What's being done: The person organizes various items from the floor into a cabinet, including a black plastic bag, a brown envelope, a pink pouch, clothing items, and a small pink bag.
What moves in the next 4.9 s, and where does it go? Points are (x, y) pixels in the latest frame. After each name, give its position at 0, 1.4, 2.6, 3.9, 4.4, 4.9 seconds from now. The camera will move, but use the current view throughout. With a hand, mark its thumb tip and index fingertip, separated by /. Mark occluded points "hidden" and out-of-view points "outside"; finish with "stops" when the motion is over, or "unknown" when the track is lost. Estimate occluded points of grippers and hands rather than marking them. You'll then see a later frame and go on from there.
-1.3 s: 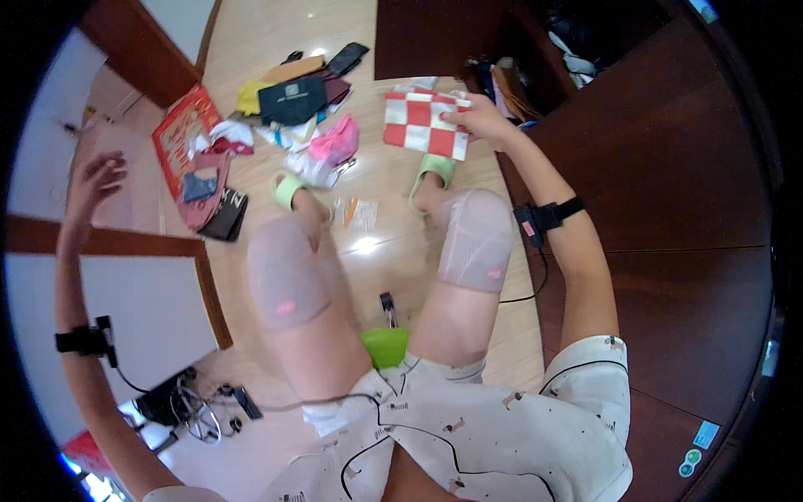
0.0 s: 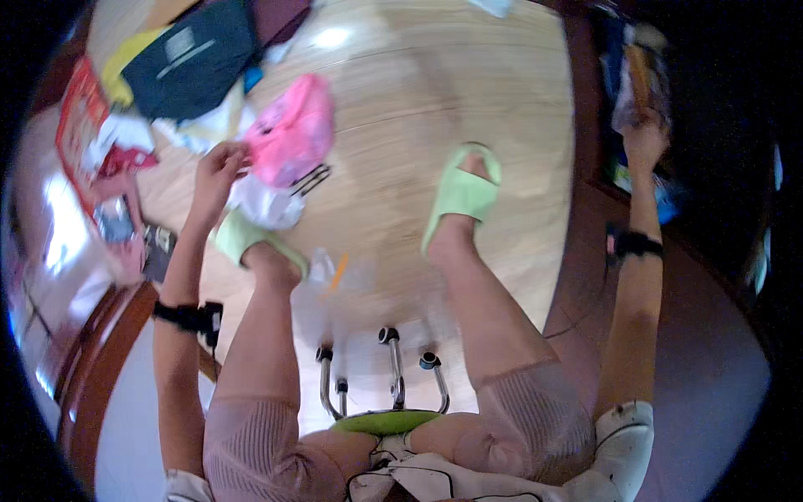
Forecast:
pink plastic bag: (291, 129) (304, 130) (665, 75) (652, 66) stops
clear zip bag with orange strip: (341, 270) (341, 270) (341, 270) (341, 270) (341, 270) (326, 212)
left hand: (244, 149)/(252, 145) (277, 139)/(283, 114) (279, 124)/(289, 124) (275, 160)/(264, 149) (265, 148)/(257, 134) (247, 152)/(245, 144)
right hand: (636, 117)/(647, 111) (350, 126)/(340, 95) (638, 87)/(650, 93) (366, 155)/(360, 137) (367, 272)/(359, 277) (360, 201)/(348, 196)

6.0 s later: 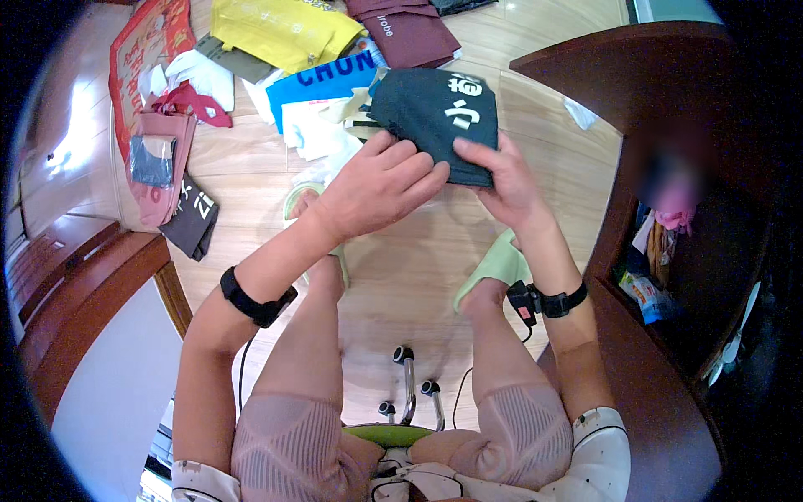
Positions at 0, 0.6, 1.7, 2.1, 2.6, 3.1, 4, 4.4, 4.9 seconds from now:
dark green tote bag with cream handles: (439, 119) (449, 145) (463, 139) (444, 140) (427, 136) (423, 143) (461, 143) (485, 161) (430, 180)
left hand: (419, 190)/(437, 169) (390, 119)/(393, 112) (445, 143)/(445, 83) (438, 135)/(439, 104) (448, 140)/(448, 134) (379, 129)/(383, 137) (446, 120)/(447, 112) (444, 124)/(446, 85) (389, 146)/(390, 132)
right hand: (466, 142)/(452, 119) (483, 183)/(487, 138) (483, 142)/(477, 137) (474, 144)/(468, 140) (470, 142)/(466, 141) (442, 153)/(448, 136) (444, 189)/(484, 126) (516, 181)/(513, 140) (483, 174)/(486, 146)

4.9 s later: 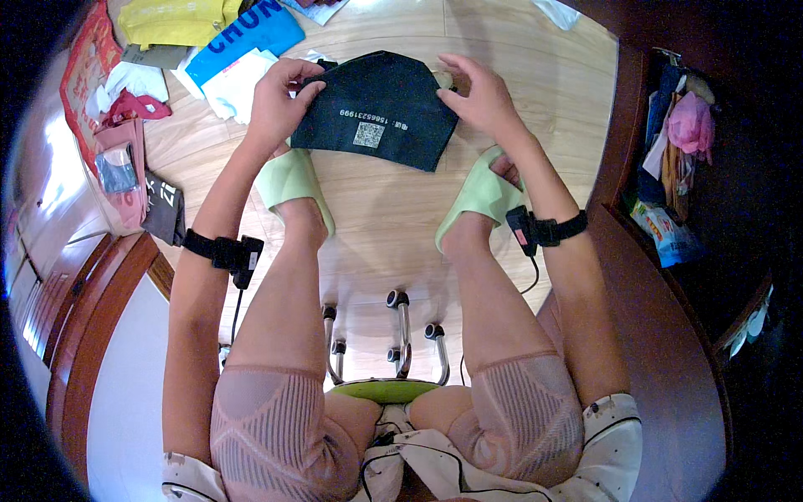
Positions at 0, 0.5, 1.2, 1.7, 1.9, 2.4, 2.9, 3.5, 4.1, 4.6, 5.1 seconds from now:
dark green tote bag with cream handles: (374, 110) (376, 115) (371, 130) (371, 134) (373, 134) (376, 140) (371, 149) (357, 167) (346, 132) (340, 103) (345, 99)
left hand: (321, 84)/(319, 70) (326, 109)/(319, 100) (305, 151)/(301, 147) (298, 166)/(293, 159) (299, 166)/(292, 159) (300, 161)/(288, 153) (302, 167)/(288, 161) (292, 176)/(280, 168) (290, 130)/(286, 139) (262, 122)/(269, 119) (274, 122)/(276, 122)
right hand: (441, 93)/(439, 60) (434, 114)/(441, 92) (433, 131)/(427, 125) (410, 132)/(419, 127) (356, 156)/(353, 134) (317, 157)/(323, 147) (334, 133)/(307, 116) (336, 122)/(338, 113) (371, 106)/(367, 100) (416, 108)/(406, 113) (373, 116)/(372, 126)

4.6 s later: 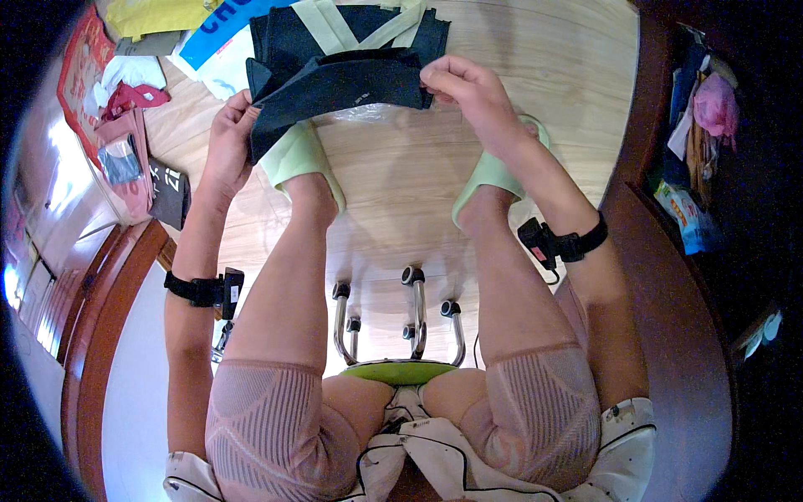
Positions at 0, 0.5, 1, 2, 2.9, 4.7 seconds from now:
dark green tote bag with cream handles: (345, 73) (350, 69) (345, 76) (350, 60) (357, 55) (346, 27)
left hand: (261, 98)/(269, 95) (274, 97)/(277, 97) (259, 92)/(262, 98) (281, 95)/(280, 63) (288, 54)/(295, 5) (281, 42)/(265, 16)
right hand: (428, 76)/(417, 82) (381, 84)/(381, 95) (405, 76)/(412, 89) (422, 110)/(420, 68) (416, 47)/(429, 9) (462, 71)/(447, 44)

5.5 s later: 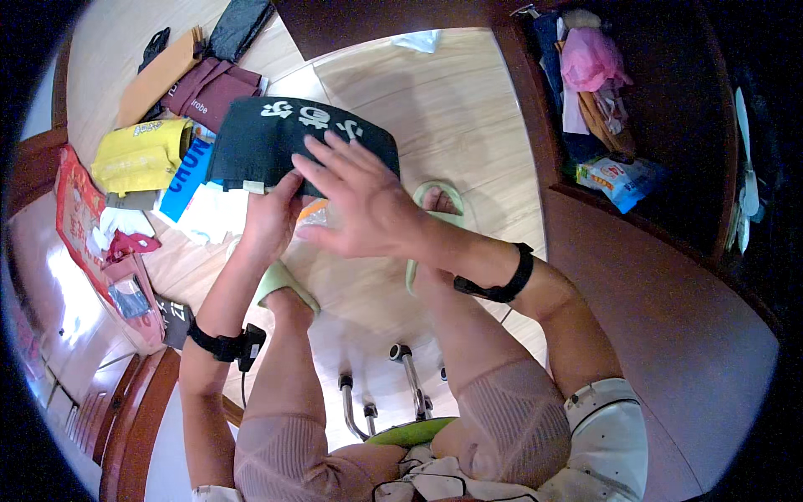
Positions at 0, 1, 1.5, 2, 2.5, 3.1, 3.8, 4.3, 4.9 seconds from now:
dark green tote bag with cream handles: (295, 144) (321, 214) (299, 203) (243, 172) (434, 84) (615, 91) (597, 85) stops
blue plastic bag with dark lettering: (186, 178) (186, 178) (186, 178) (186, 178) (186, 178) (186, 178) (186, 178) (193, 175) (165, 211)
left hand: (297, 175)/(300, 158) (315, 227)/(316, 207) (286, 228)/(290, 203) (254, 192)/(256, 174) (299, 200)/(293, 152) (305, 200)/(313, 172) (257, 189)/(267, 174) (183, 195)/(169, 187) (177, 198)/(173, 201)
right hand: (311, 230)/(297, 162) (294, 150)/(284, 114) (341, 90)/(321, 105) (291, 240)/(285, 170) (469, 141)/(457, 106) (578, 109)/(600, 87) (528, 99)/(560, 65) (330, 197)/(302, 167) (270, 195)/(270, 169)

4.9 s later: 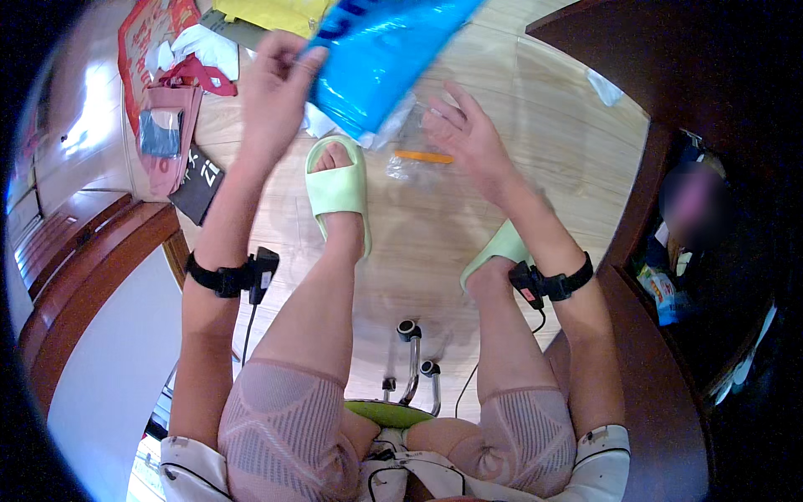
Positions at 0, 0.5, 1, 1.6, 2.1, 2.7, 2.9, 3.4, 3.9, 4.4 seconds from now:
blue plastic bag with dark lettering: (383, 56) (451, 134) (578, 142) (715, 239) (714, 253) stops
white plastic bag with red print: (319, 122) (319, 122) (319, 122) (319, 122) (318, 97) (447, 110) (441, 115) (444, 111) (445, 106) (468, 133)
left hand: (329, 55)/(319, 56) (407, 131)/(406, 86) (365, 138)/(381, 92) (332, 96)/(329, 71) (317, 95)/(297, 88) (417, 107)/(415, 64) (436, 152)/(447, 96) (408, 91)/(412, 98) (389, 71)/(391, 60) (445, 101)/(451, 98)
right hand: (431, 123)/(435, 98) (454, 140)/(448, 129) (549, 148)/(553, 132) (688, 222)/(706, 224) (589, 164)/(600, 146) (435, 123)/(430, 102) (444, 133)/(434, 116) (461, 131)/(457, 116) (508, 122)/(544, 91) (470, 122)/(457, 113)

